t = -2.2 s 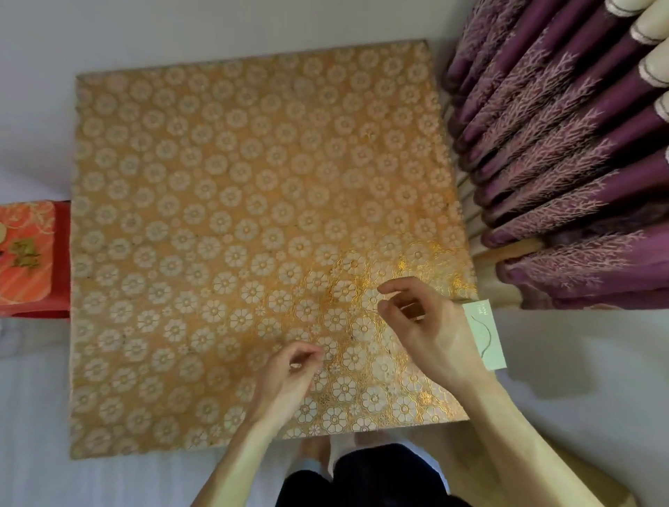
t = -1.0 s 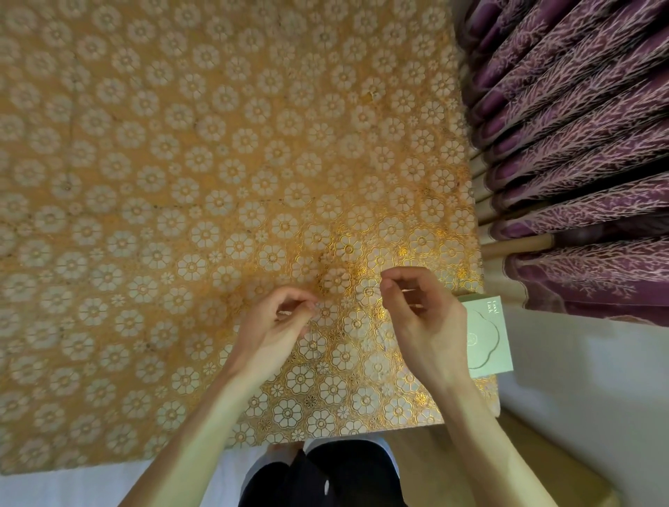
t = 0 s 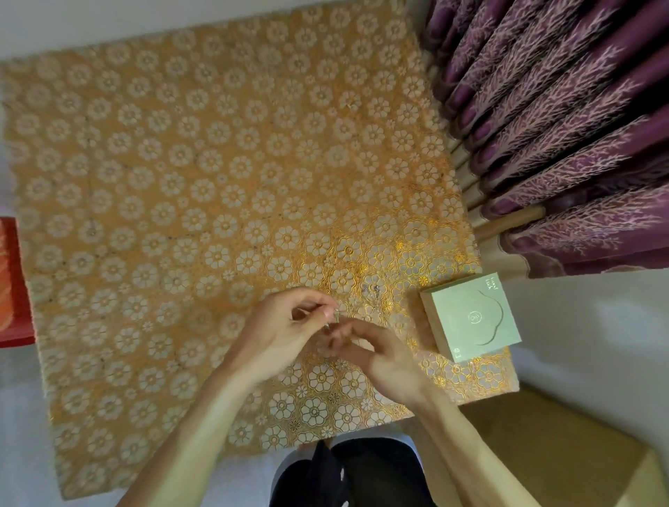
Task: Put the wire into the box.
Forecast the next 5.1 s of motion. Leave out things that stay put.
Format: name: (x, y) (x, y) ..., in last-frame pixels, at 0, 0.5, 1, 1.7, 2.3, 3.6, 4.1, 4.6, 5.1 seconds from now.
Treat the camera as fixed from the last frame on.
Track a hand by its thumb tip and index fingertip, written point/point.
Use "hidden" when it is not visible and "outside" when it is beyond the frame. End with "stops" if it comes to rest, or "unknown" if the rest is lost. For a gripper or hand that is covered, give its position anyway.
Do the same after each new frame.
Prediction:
thin silver wire: (336, 319) (357, 320) (356, 316) hidden hidden hidden hidden hidden hidden
left hand: (331, 313)/(339, 304) (341, 273)/(345, 267) (334, 271)/(335, 264) (385, 319)/(371, 275) (457, 356)/(415, 288) (458, 362)/(428, 271) (458, 361)/(426, 278) (460, 363)/(432, 274) (313, 300)/(293, 263)
right hand: (331, 345)/(329, 348) (377, 363)/(368, 379) (380, 358)/(377, 367) (437, 352)/(442, 338) (442, 338)/(454, 340) (577, 320)/(572, 322) (525, 319)/(536, 327) (519, 317)/(498, 317) (419, 302)/(416, 288)

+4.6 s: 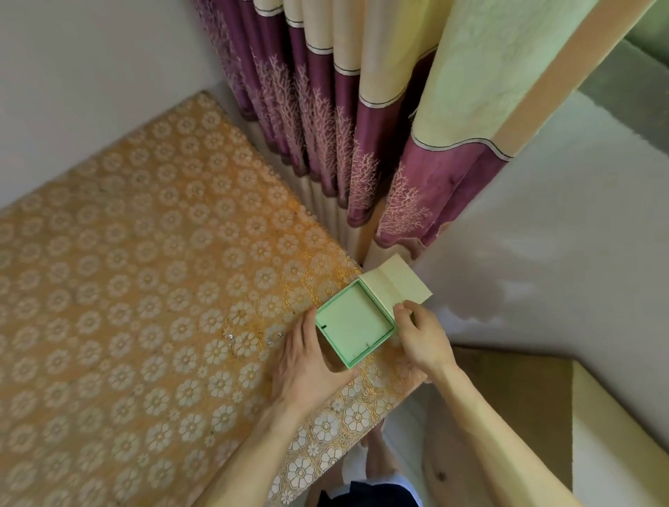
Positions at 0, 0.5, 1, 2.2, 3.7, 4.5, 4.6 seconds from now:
thin silver wire: (279, 341) (279, 341) (276, 338) (349, 317) (373, 305) (366, 314) (365, 313)
left hand: (364, 369)/(309, 302) (221, 376)/(191, 351) (219, 381)/(194, 358) (293, 342)/(297, 343) (353, 277)/(351, 278) (351, 299)/(350, 287) (358, 300)/(351, 275)
right hand: (397, 302)/(392, 307) (296, 335)/(291, 324) (282, 346)/(284, 336) (405, 294)/(397, 292) (395, 321)/(394, 318) (379, 329)/(383, 327) (381, 328)/(380, 325)

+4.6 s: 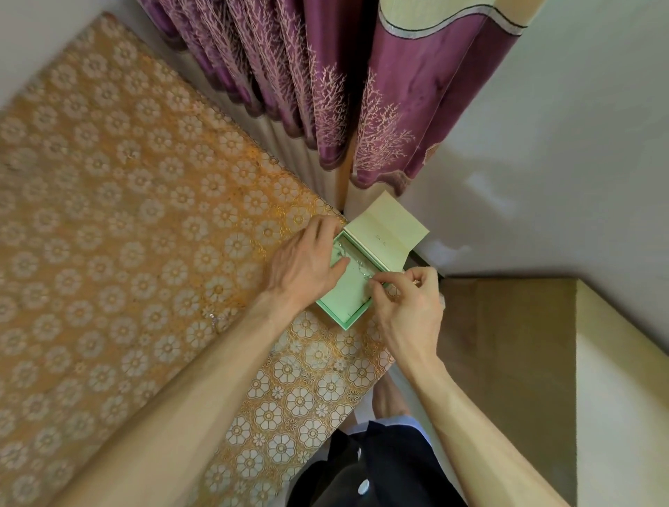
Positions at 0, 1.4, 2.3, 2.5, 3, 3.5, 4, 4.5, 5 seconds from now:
thin silver wire: hidden hidden (241, 349) (239, 340) (295, 288) (328, 285) (366, 283) (391, 287) (385, 296)
left hand: (347, 255)/(335, 228) (198, 378)/(161, 360) (201, 380)/(170, 362) (209, 350)/(171, 325) (278, 302)/(288, 314) (273, 311)/(280, 318) (303, 283)/(309, 288) (332, 277)/(331, 277) (327, 278)/(325, 279)
right hand: (377, 282)/(376, 279) (279, 347)/(267, 333) (210, 319)/(212, 314) (219, 310)/(212, 306) (297, 269)/(294, 266) (395, 273)/(398, 267) (436, 296)/(428, 287) (463, 305)/(458, 296) (464, 319)/(457, 313)

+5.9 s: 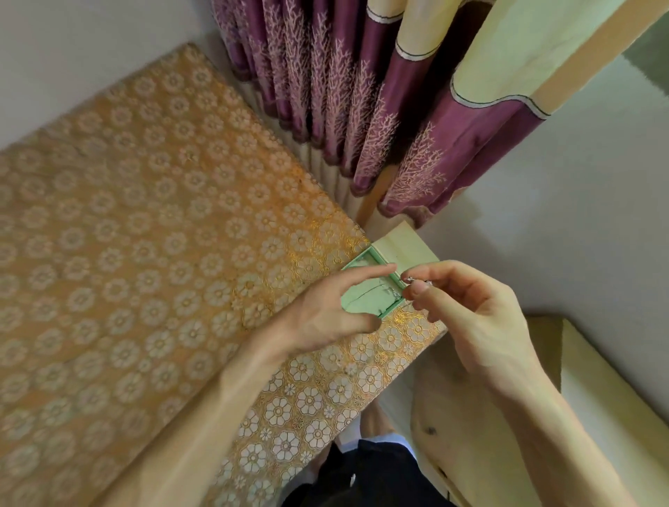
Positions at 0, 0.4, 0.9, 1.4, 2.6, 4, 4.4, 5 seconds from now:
thin silver wire: (378, 289) (424, 279) (415, 295) (410, 292) (369, 286) stops
left hand: (379, 320)/(395, 269) (382, 298)/(388, 317) (367, 279)/(368, 280) (371, 275)/(369, 270) (361, 261)/(360, 262) (337, 275)/(347, 264) (355, 276)/(355, 265) (349, 274)/(355, 262)
right hand: (412, 283)/(405, 282) (461, 262)/(454, 259) (471, 314)/(465, 310) (462, 316)/(459, 311) (389, 298)/(387, 302) (384, 300)/(392, 305) (382, 303)/(392, 302) (386, 305)/(392, 304)

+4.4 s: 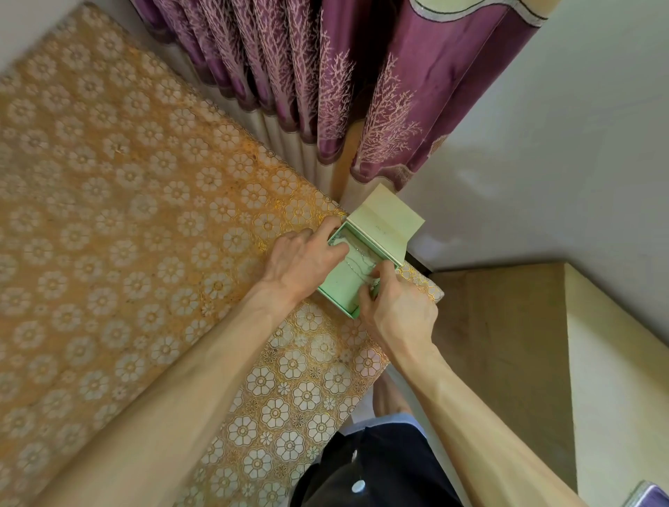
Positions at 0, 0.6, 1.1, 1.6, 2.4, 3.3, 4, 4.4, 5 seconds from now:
left hand: (334, 256)/(332, 245) (326, 257)/(331, 240) (289, 375)/(277, 351) outside outside outside outside outside outside
right hand: (368, 282)/(379, 278) (373, 285)/(379, 281) (365, 341)/(359, 334) outside outside outside outside outside outside

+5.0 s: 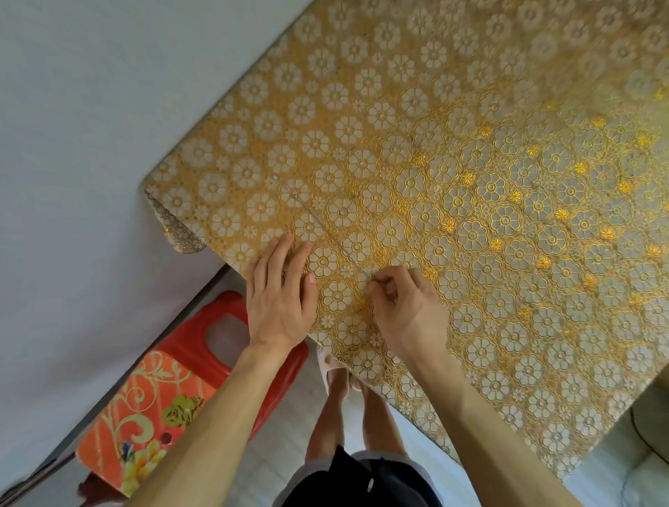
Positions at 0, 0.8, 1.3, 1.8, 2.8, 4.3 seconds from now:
thin silver wire: (332, 236) (349, 256) hidden hidden hidden hidden
left hand: (306, 271)/(300, 243) (306, 273)/(301, 243) (320, 290)/(308, 251) outside/(462, 449) outside outside
right hand: (373, 283)/(377, 279) (395, 295)/(395, 300) (432, 342)/(426, 345) outside outside outside

